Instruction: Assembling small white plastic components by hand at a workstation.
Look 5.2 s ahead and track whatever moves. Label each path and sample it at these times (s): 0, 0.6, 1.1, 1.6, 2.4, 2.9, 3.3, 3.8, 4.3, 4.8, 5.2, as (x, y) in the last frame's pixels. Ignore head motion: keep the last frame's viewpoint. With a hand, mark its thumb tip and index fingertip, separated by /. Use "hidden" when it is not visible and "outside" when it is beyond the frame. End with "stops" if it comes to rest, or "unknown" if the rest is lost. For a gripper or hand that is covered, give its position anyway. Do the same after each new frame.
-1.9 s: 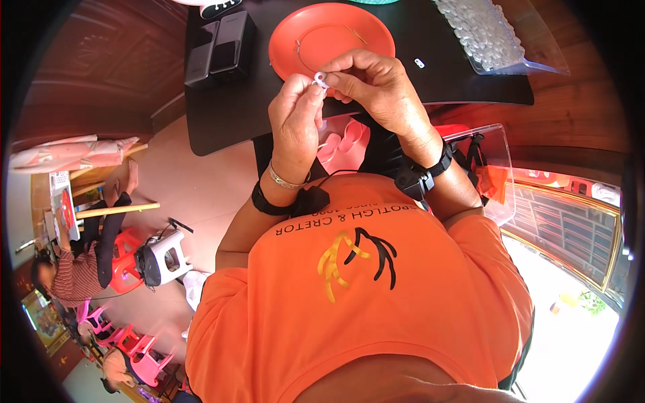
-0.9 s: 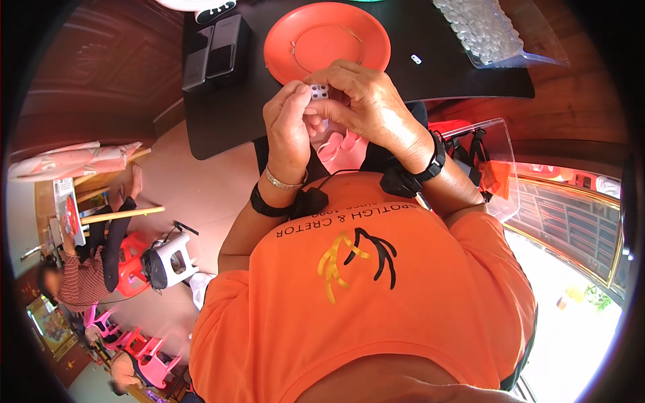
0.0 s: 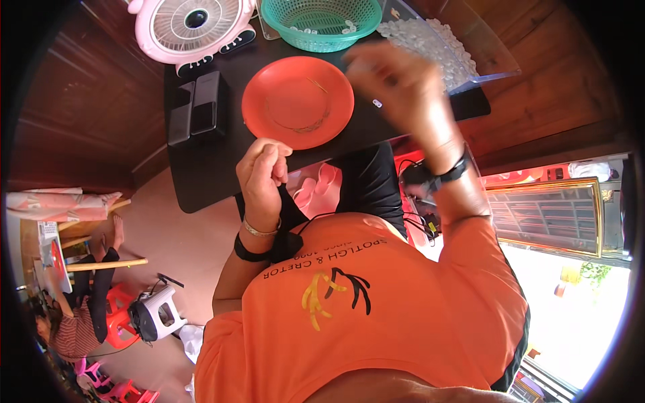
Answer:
small white plastic two-hole piece: (377, 104) (377, 104) (377, 104) (380, 101) (303, 126) (244, 152) (243, 153) (254, 145) (269, 149) (272, 151) (265, 144)
tiny metal pin: hidden hidden hidden hidden hidden hidden hidden (283, 102) (269, 142) (270, 144) hidden
left hand: (270, 146)/(288, 153) (254, 142)/(265, 148) (255, 145)/(266, 151) (256, 144)/(264, 150) (274, 171)/(278, 174) (244, 151)/(249, 156) (244, 154)/(249, 156) (253, 144)/(259, 152) (266, 149)/(275, 158) (271, 149)/(277, 160) (275, 141)/(278, 156)
right hand: (361, 76)/(362, 63) (317, 49)/(318, 43) (348, 66)/(347, 57) (382, 100)/(385, 96) (278, 166)/(288, 162) (279, 89)/(283, 81) (275, 92)/(282, 85) (287, 101)/(286, 101) (269, 137)/(279, 144) stops

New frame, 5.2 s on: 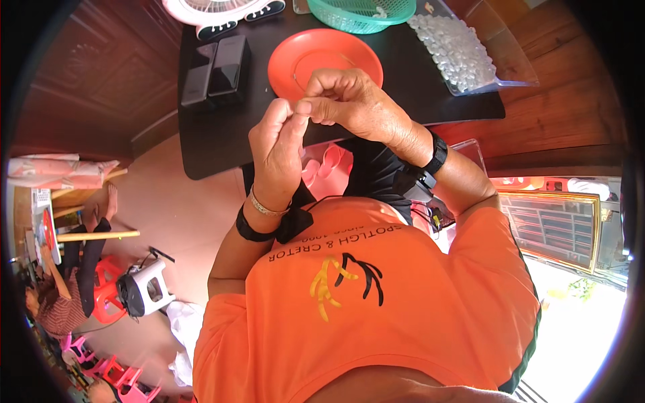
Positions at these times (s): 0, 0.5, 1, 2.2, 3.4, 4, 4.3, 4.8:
small white plastic two-hole piece: (290, 111) (280, 107) (283, 113) (332, 113) (324, 117) (323, 115) (329, 126) (328, 126)
small white plastic two-hole piece: hidden hidden hidden (339, 109) (335, 105) (328, 109) (332, 119) (330, 120)
left hand: (302, 108)/(302, 125) (277, 107)/(280, 118) (280, 114)/(282, 122) (322, 115)/(333, 123) (320, 117)/(322, 131) (319, 116)/(324, 127) (319, 114)/(330, 124) (317, 114)/(327, 129)
right hand: (302, 105)/(310, 112) (353, 8)/(356, 8) (358, 15)/(358, 14) (344, 112)/(339, 106) (343, 103)/(332, 98) (334, 122)/(328, 110) (334, 133)/(331, 115) (323, 138)/(326, 111)

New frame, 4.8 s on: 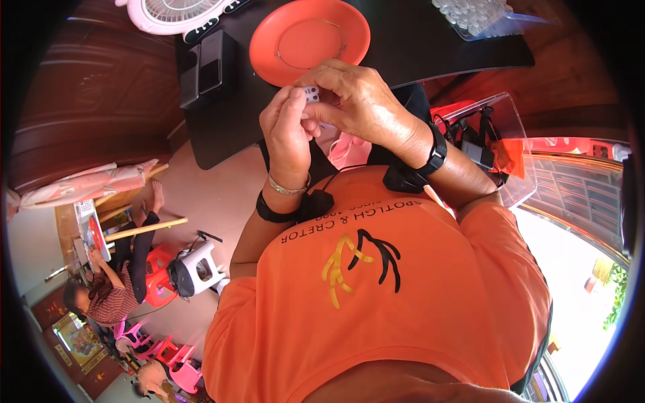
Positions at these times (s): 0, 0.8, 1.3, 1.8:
small white plastic two-hole piece: (311, 98) (326, 91) hidden hidden
small white plastic two-hole piece: (311, 91) (328, 88) hidden hidden
left hand: (295, 88)/(313, 100) (298, 98)/(313, 114) (263, 108)/(280, 118) (269, 88)/(278, 97)
right hand: (308, 111)/(303, 83) (326, 103)/(323, 83) unknown

